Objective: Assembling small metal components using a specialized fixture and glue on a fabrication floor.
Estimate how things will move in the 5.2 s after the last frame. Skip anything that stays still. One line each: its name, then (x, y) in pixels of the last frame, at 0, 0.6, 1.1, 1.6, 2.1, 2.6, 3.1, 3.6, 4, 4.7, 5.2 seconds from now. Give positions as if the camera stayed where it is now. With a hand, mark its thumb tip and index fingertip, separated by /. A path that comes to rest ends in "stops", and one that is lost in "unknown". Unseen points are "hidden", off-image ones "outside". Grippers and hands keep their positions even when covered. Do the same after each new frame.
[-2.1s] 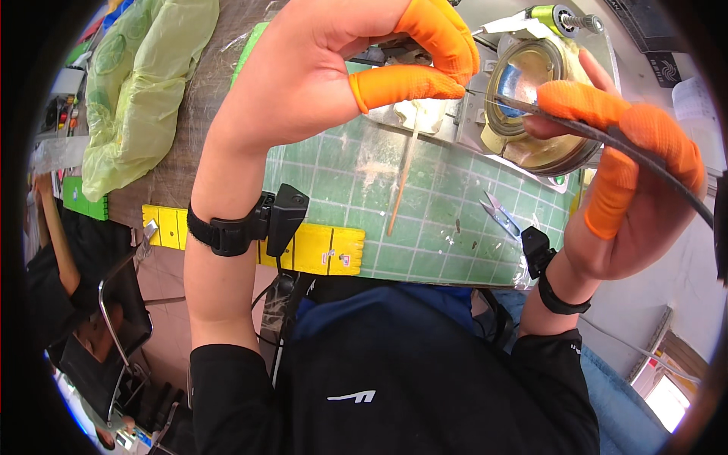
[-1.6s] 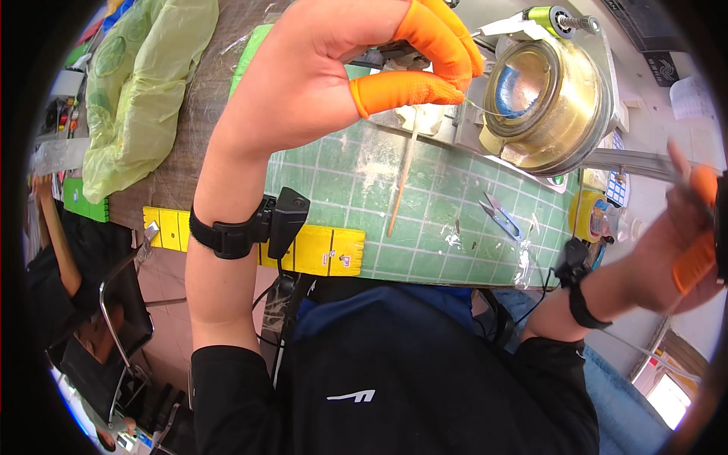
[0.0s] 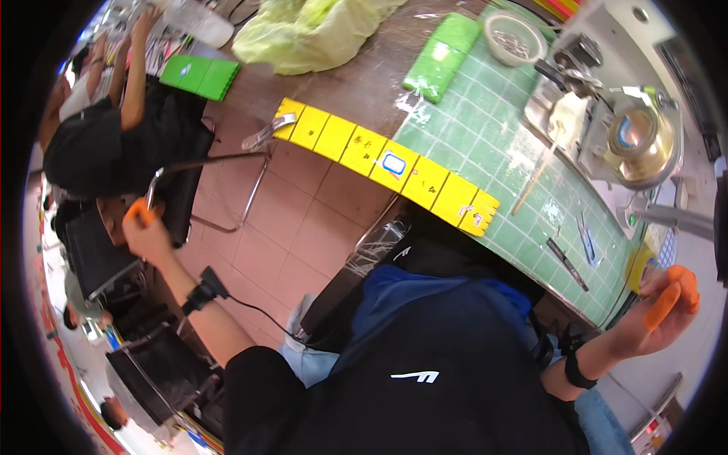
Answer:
small metal hook with clear line attached: hidden hidden (132, 201) (371, 261) (458, 293) (493, 279) (492, 288) (487, 297) (490, 292) (483, 281) (487, 279)

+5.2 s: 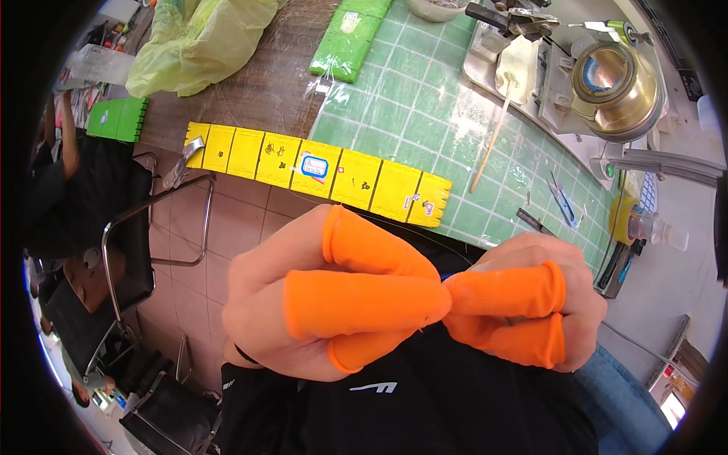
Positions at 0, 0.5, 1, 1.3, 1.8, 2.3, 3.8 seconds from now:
small metal hook with clear line attached: (445, 300) (451, 294) (444, 303) (439, 309) (431, 320) hidden hidden
left hand: (401, 303)/(427, 302) (396, 301)/(422, 297) (415, 277)/(421, 262) (399, 313)/(385, 318) (405, 335)/(372, 313) (108, 318)/(97, 316) (202, 180)/(190, 171)
right hand: (437, 320)/(448, 313) (429, 315)/(491, 313) (428, 281)/(471, 294) (413, 318)/(467, 321) (425, 365)/(474, 298) (425, 240)/(419, 177) (414, 228)/(394, 175)

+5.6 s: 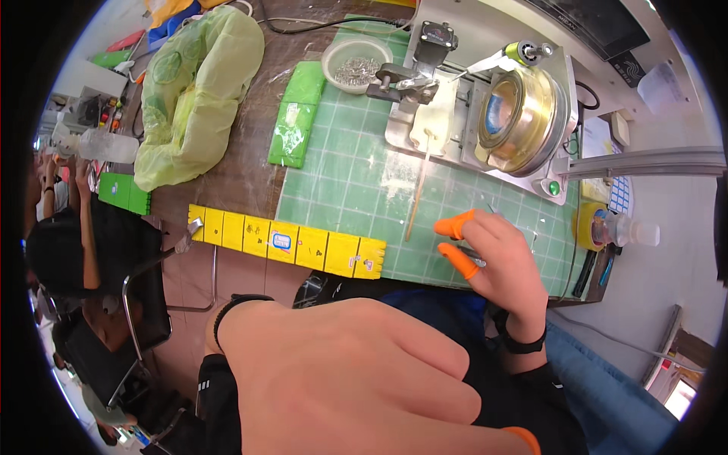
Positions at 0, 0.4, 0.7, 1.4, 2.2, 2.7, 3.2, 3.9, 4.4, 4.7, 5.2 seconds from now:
left hand: (222, 296)/(216, 299) (322, 41)/(354, 10) (335, 61)/(354, 47) (352, 67)/(351, 56) (348, 58)/(354, 48) (352, 65)/(361, 55) (357, 61)/(361, 50) (348, 72)/(361, 64) (345, 61)/(354, 50) (343, 55)/(351, 46) (340, 51)/(356, 44)
right hand: (447, 253)/(450, 235) (451, 240)/(463, 234) (444, 235)/(454, 231) (438, 234)/(451, 231) (439, 239)/(445, 230) (434, 230)/(448, 225) (433, 229)/(442, 218) (427, 231)/(436, 222) stops

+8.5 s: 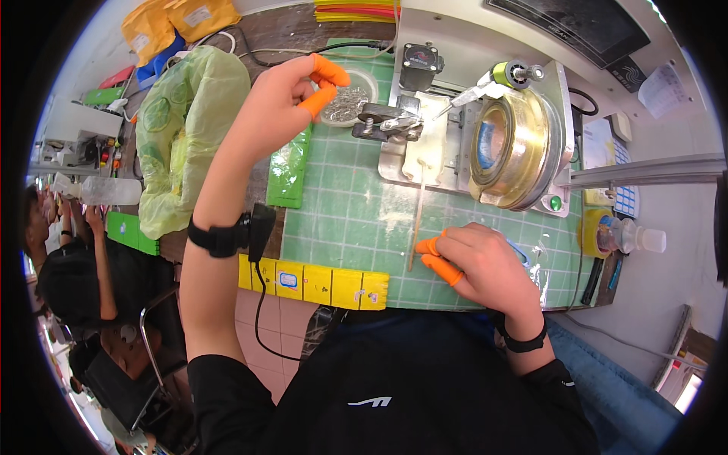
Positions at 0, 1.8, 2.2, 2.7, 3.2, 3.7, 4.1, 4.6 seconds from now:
left hand: (326, 96)/(339, 84) (411, 309)/(410, 270) (389, 341)/(393, 328) (376, 326)/(394, 313) (388, 292)/(403, 284) (380, 262)/(393, 251) (398, 244)/(408, 229) (395, 104)/(402, 91)
right hand: (432, 263)/(434, 252) (427, 309)/(470, 257) (408, 349)/(439, 327) (423, 336)/(432, 323) (419, 325)/(430, 290) (412, 272)/(443, 263) (431, 259)/(449, 216) (439, 130)/(425, 118)

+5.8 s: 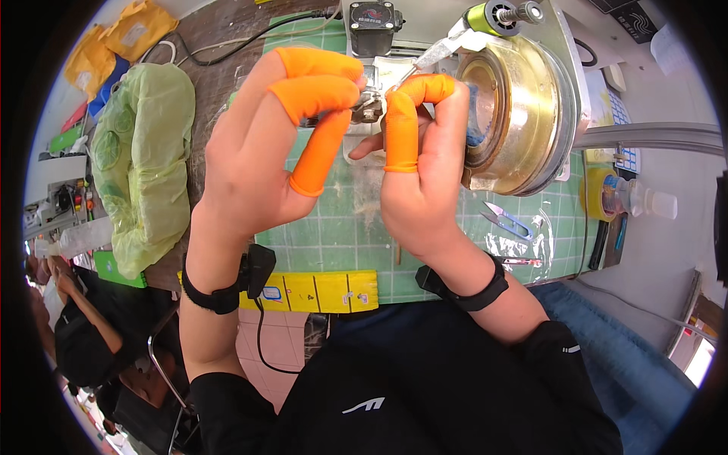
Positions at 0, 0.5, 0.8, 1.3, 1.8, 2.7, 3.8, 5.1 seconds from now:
left hand: (333, 104)/(345, 83) (336, 143)/(353, 109) (338, 150)/(355, 115) (337, 147)/(339, 125) (345, 140)/(362, 115) (318, 138)/(320, 54) (332, 134)/(362, 91) (344, 145)/(362, 115)
right hand: (391, 108)/(397, 93) (381, 108)/(396, 99) (387, 107)/(398, 96) (405, 109)/(400, 98) (434, 101)/(398, 94) (432, 248)/(412, 238) (384, 108)/(393, 99) (396, 103)/(398, 94)

